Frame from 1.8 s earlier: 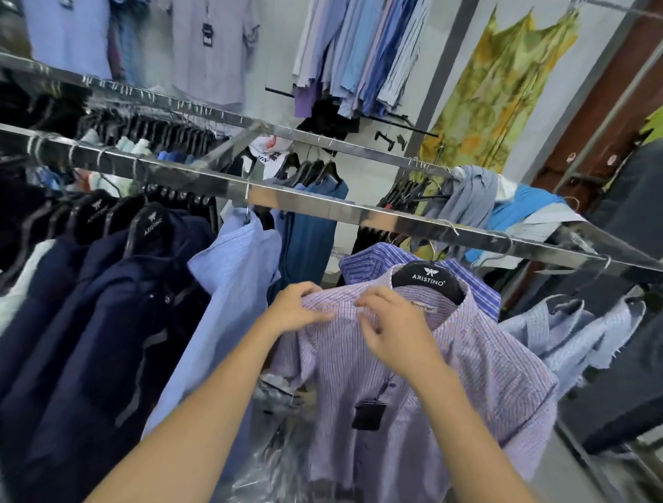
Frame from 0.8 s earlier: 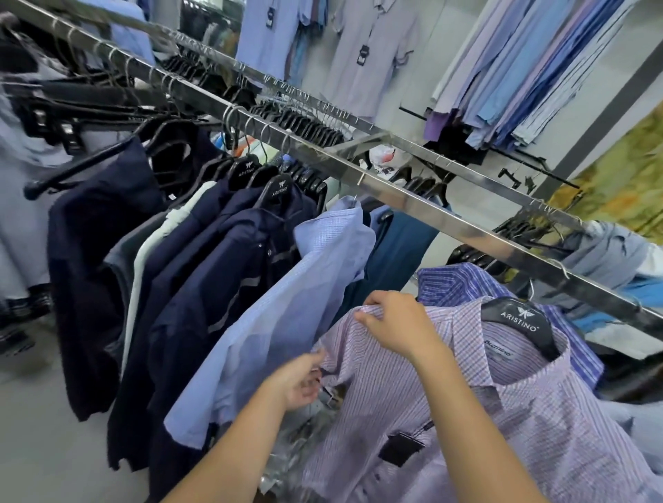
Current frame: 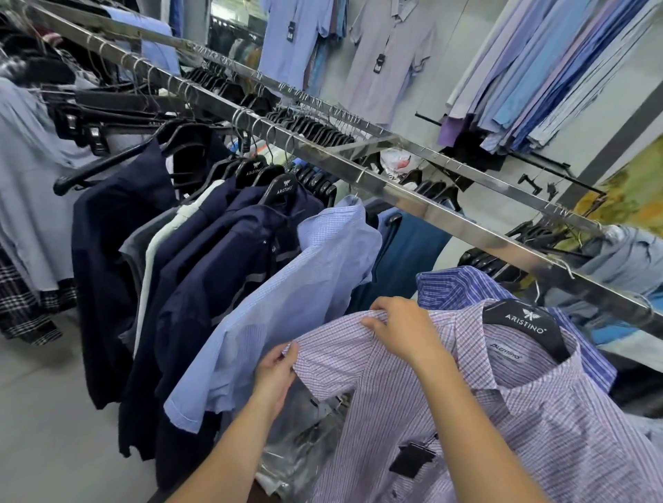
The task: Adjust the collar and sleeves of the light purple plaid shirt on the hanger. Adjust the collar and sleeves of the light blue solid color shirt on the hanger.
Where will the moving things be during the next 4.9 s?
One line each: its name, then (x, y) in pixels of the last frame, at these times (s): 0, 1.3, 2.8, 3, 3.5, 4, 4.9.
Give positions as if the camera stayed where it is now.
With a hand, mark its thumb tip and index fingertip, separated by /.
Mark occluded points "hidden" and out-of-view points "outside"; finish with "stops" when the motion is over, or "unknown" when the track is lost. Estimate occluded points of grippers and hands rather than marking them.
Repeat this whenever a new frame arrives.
light purple plaid shirt on hanger: (477, 446) (463, 423) (463, 357) stops
light blue solid shirt on hanger: (290, 311) (290, 311) (293, 310) (289, 299) (303, 306) (296, 316) (292, 319)
left hand: (295, 346)/(298, 346) (389, 305)/(391, 313) (340, 232)/(341, 214) (329, 226)/(338, 216) (327, 224)/(342, 219) (341, 228)/(347, 215) (334, 218)/(335, 215)
right hand: (363, 316)/(369, 309) (412, 303)/(402, 293) (363, 267)/(357, 252) (366, 242)/(360, 231) (362, 221)/(357, 207) (366, 225)/(360, 216) (366, 211)/(357, 221)

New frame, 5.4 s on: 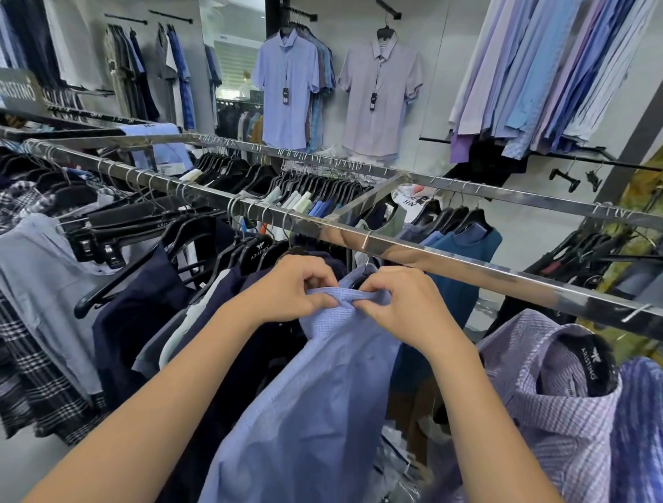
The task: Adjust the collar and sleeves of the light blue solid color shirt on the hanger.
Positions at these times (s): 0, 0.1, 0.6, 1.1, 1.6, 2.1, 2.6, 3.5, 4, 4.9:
light blue solid shirt on hanger: (316, 415) (315, 416) (302, 412) (312, 417) (317, 423) (322, 424) (334, 425) (373, 414) (382, 415) (369, 401)
left hand: (337, 303)/(338, 297) (330, 305)/(334, 300) (310, 299)/(311, 300) (313, 314)/(307, 315) (319, 339)/(305, 335) (306, 348)/(326, 333) (325, 339)/(309, 343) (350, 264)/(353, 273) (356, 268)/(364, 274) (356, 284)/(364, 292)
right hand: (353, 300)/(358, 299) (353, 300)/(359, 300) (364, 298)/(369, 304) (362, 306)/(354, 300) (372, 313)/(363, 295) (360, 324)/(360, 324) (374, 304)/(370, 314) (387, 277)/(383, 281) (385, 283)/(376, 284) (389, 287)/(377, 291)

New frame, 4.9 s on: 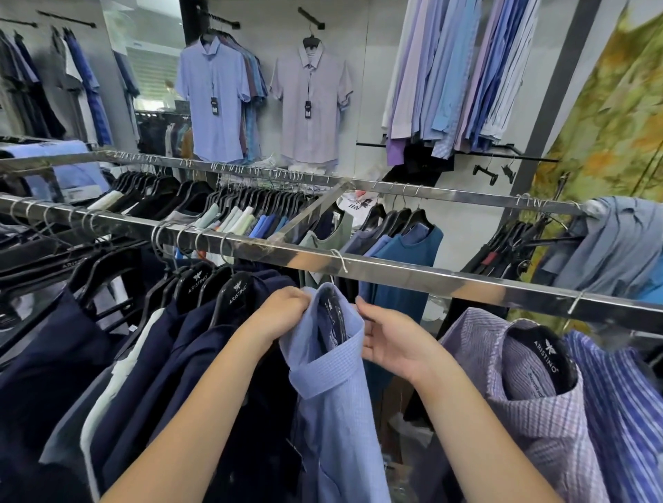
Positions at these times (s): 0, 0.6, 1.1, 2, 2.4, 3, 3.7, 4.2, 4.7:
light blue solid shirt on hanger: (340, 430) (347, 440) (357, 470) (343, 494) outside (340, 500) (329, 488) (333, 463) outside
left hand: (312, 304)/(321, 312) (310, 305)/(302, 311) (309, 347)/(311, 317) (302, 366)/(305, 363) (314, 386)/(319, 383) (325, 407)/(299, 404) (333, 370)/(336, 355) (357, 487)/(346, 488) outside
right hand: (346, 304)/(334, 310) (368, 326)/(360, 304) (356, 354)/(349, 348) (339, 375)/(335, 379) (341, 375)/(337, 378) (339, 385)/(358, 322) (354, 392)/(360, 420) (363, 495)/(354, 484) outside

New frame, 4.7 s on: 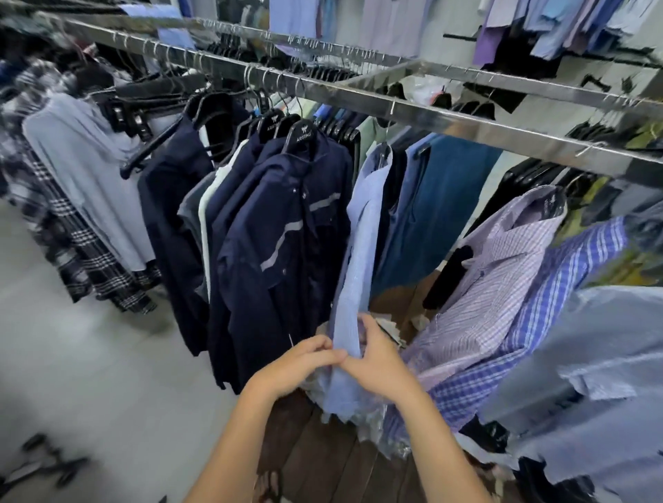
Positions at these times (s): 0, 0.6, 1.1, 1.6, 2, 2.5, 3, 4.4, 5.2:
light blue solid shirt on hanger: (355, 280) (338, 286) (325, 288) (315, 291) (330, 287) (331, 294) (327, 293) (339, 289) (345, 284)
left hand: (347, 358)/(336, 365) (310, 399)/(304, 363) (243, 356)/(243, 368) (213, 352)/(233, 344) (201, 340)/(220, 344) (203, 332)/(212, 348) (192, 338)/(205, 341) (263, 409)/(259, 390) (254, 350)/(265, 348)
right hand: (329, 351)/(342, 318) (294, 353)/(290, 357) (306, 358)/(302, 352) (253, 384)/(239, 382) (248, 394)/(243, 368) (256, 372)/(249, 372) (248, 389)/(259, 394) (251, 340)/(239, 303) (315, 323)/(302, 319)

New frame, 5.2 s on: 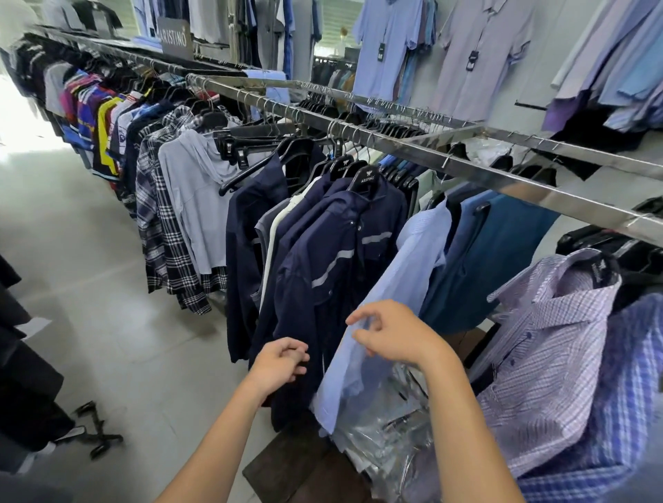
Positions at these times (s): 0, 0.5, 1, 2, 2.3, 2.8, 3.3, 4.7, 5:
light blue solid shirt on hanger: (388, 301) (396, 311) (414, 312) (498, 360) (488, 354) (476, 349) (470, 367) (487, 372) (494, 377)
left hand: (299, 348)/(307, 349) (378, 288)/(393, 277) (382, 254)/(397, 259) (454, 259)/(479, 244) (462, 265)/(463, 259) (441, 271)/(431, 269) (387, 288)/(401, 270) (379, 295)/(368, 296) (357, 297)/(367, 297)
right hand: (356, 329)/(345, 324) (402, 255)/(424, 245) (464, 270)/(467, 270) (620, 342)/(608, 311) (633, 342)/(628, 319) (492, 261)/(486, 250) (409, 258)/(413, 259) (413, 259)/(417, 263) (412, 260)/(415, 264)

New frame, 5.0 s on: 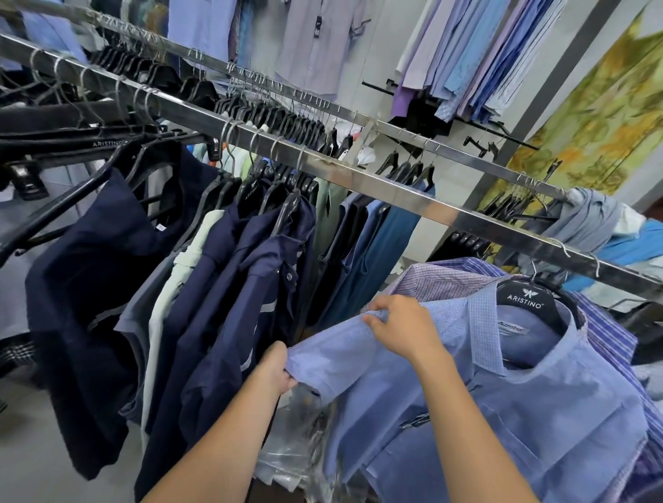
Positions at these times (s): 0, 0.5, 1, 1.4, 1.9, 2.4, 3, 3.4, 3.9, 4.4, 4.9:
light blue solid shirt on hanger: (482, 425) (485, 428) (485, 426) (485, 428) (489, 426) (484, 428) (486, 427) (483, 426) (489, 427) (492, 425) (471, 415)
left hand: (289, 355)/(304, 354) (308, 370)/(310, 375) (291, 357)/(289, 358) (290, 343)/(301, 343) (285, 339)/(296, 340) (279, 336)/(284, 337) (322, 352)/(321, 347) (296, 344)/(305, 355) (320, 351)/(301, 338) (282, 339)/(295, 347) (326, 330)/(315, 321)
right hand: (368, 312)/(368, 313) (368, 316)/(370, 319) (367, 319)/(372, 324) (368, 317)/(372, 322) (368, 318)/(371, 322) (368, 306)/(372, 315) (375, 293)/(381, 311) (375, 294)/(381, 311) (379, 301)/(382, 313) (378, 302)/(383, 316) (391, 307)/(382, 297)

